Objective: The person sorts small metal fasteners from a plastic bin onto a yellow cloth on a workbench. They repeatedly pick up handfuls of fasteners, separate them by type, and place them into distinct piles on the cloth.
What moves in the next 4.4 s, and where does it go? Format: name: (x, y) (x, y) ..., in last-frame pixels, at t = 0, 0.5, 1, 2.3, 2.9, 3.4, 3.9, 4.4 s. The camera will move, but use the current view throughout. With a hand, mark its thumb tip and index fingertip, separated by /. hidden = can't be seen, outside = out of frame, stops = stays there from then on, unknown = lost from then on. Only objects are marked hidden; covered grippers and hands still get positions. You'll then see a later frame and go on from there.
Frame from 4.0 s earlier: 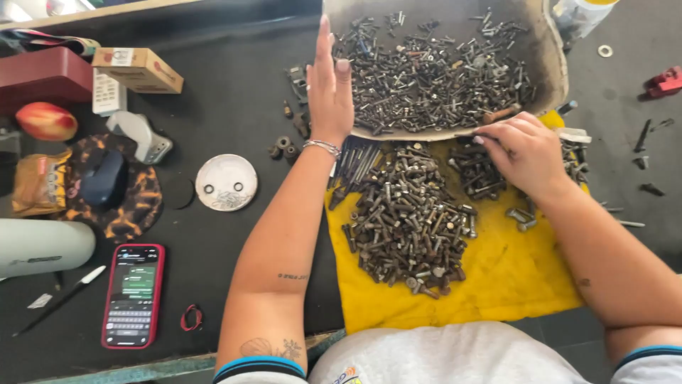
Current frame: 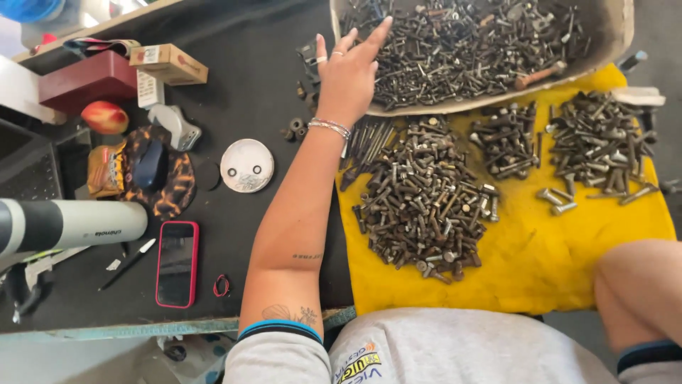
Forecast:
left hand: (370, 62)/(389, 23) (358, 67)/(391, 27) (362, 59)/(399, 32) (373, 62)/(376, 20) (344, 56)/(377, 22) (339, 55)/(378, 19) (369, 61)/(377, 24) (349, 55)/(383, 30)

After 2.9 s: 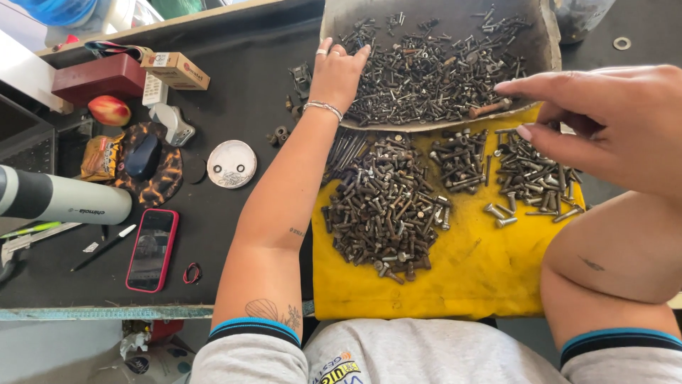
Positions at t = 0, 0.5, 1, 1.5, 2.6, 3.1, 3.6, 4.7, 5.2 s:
long thin dark bolt: hidden (509, 127) (514, 127) (515, 126) (549, 120) (554, 125) (565, 110) (520, 109) (527, 109)
left hand: (337, 71)/(368, 46) (332, 70)/(368, 42) (359, 78)/(367, 47) (342, 70)/(372, 52) (354, 213)/(366, 195) (396, 111)/(405, 91) (388, 71)/(395, 61) (399, 73)/(398, 62) (407, 62)/(400, 64)
right hand: (532, 133)/(501, 90) (532, 126)/(506, 86) (537, 127)/(511, 86) (536, 123)/(509, 84) (570, 116)/(551, 73) (581, 120)/(552, 76) (589, 105)/(566, 66) (543, 102)/(519, 71) (550, 108)/(526, 74)

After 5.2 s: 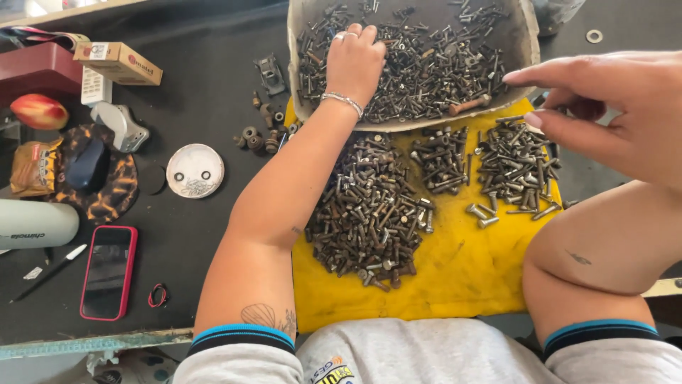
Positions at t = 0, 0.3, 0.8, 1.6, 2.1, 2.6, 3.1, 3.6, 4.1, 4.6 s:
long thin dark bolt: (511, 118) (514, 119) (513, 117) (409, 182) (414, 155) (459, 114) (463, 121) (470, 121) (459, 126) (468, 120)
left hand: (380, 56)/(374, 57) (373, 55)/(376, 58) (386, 41)/(379, 53) (355, 218)/(355, 212) (345, 213)/(343, 187) (283, 172)/(295, 145) (291, 162)/(292, 139) (307, 175)/(307, 143) (303, 171)/(304, 142) (301, 172)/(307, 146)
right hand: (535, 117)/(511, 81) (540, 124)/(513, 81) (535, 119)/(512, 79) (439, 197)/(427, 183) (422, 154)/(421, 153) (472, 115)/(465, 109) (474, 120)/(464, 115) (487, 117)/(475, 112) (479, 124)/(468, 119) (485, 119)/(474, 112)

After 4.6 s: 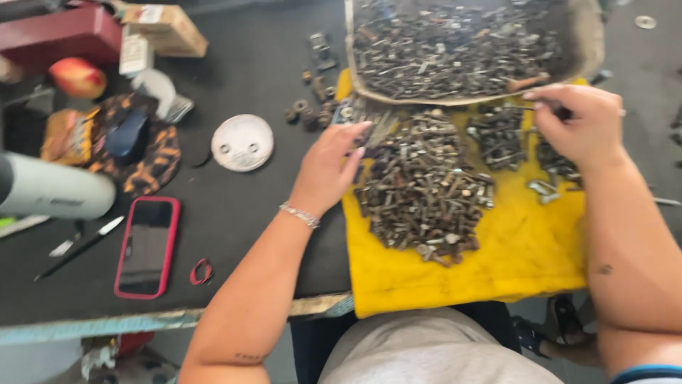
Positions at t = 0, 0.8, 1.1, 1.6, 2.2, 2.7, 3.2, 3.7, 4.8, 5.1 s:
long thin dark bolt: (523, 106) (550, 84) (543, 85) (536, 89) (525, 92) (527, 93) hidden hidden hidden hidden
left hand: (358, 151)/(368, 124) (350, 143)/(352, 121) (347, 141)/(348, 118) (354, 147)/(358, 124) (375, 114)/(372, 88) (376, 69)/(375, 36) (371, 71)/(377, 44) stops
right hand: (542, 104)/(531, 97) (566, 79)/(568, 69) (558, 87)/(559, 74) (554, 89)/(555, 77) (541, 96)/(541, 85) (541, 97)/(539, 92) (538, 42)/(554, 47) (454, 60)/(464, 64) (484, 42)/(503, 56) (489, 46)/(508, 57)

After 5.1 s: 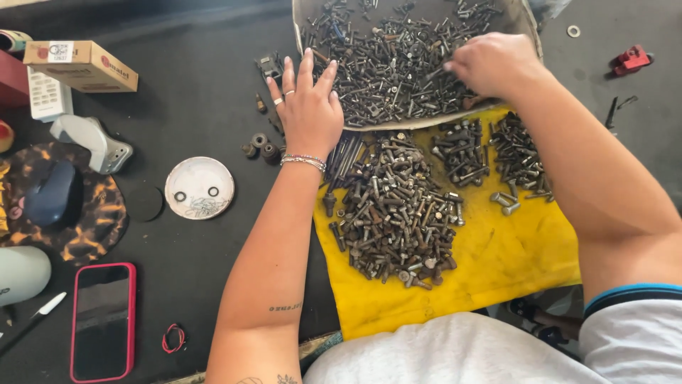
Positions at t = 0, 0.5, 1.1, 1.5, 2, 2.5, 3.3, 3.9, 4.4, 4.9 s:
small shiny bolt: hidden hidden hidden hidden hidden hidden hidden (481, 85) (540, 185) hidden
left hand: (330, 92)/(335, 63) (330, 93)/(335, 65) (329, 91)/(335, 63) (331, 92)/(336, 66) (330, 96)/(332, 70) (356, 92)/(357, 69) (380, 74)/(383, 61) (480, 82)/(483, 82) (537, 177)/(539, 175) (518, 185)/(539, 180)
right hand: (446, 61)/(464, 69) (403, 74)/(422, 84) (448, 46)/(465, 65) (511, 73)/(529, 101) (538, 65)/(549, 85) (530, 65)/(542, 81) (533, 66)/(543, 80) (539, 65)/(549, 88) stops

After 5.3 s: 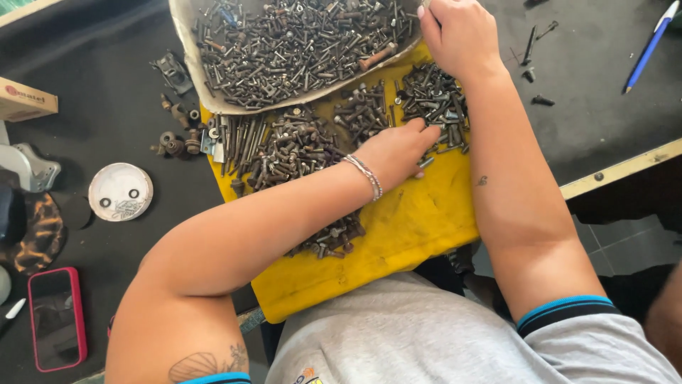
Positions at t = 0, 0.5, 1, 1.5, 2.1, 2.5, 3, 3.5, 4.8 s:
thick silver hex bolt: (425, 163) (438, 158) (450, 152) stops
short gray screw: hidden hidden hidden hidden hidden hidden (317, 68) (343, 103) (272, 223)
left hand: (416, 175)/(426, 144) (432, 161)/(443, 140) (266, 50)/(252, 45) (265, 69)/(259, 56) (310, 87)/(311, 68) (326, 80)/(321, 63) (313, 69)/(309, 68) (337, 102)/(335, 100) (263, 221)/(258, 223)

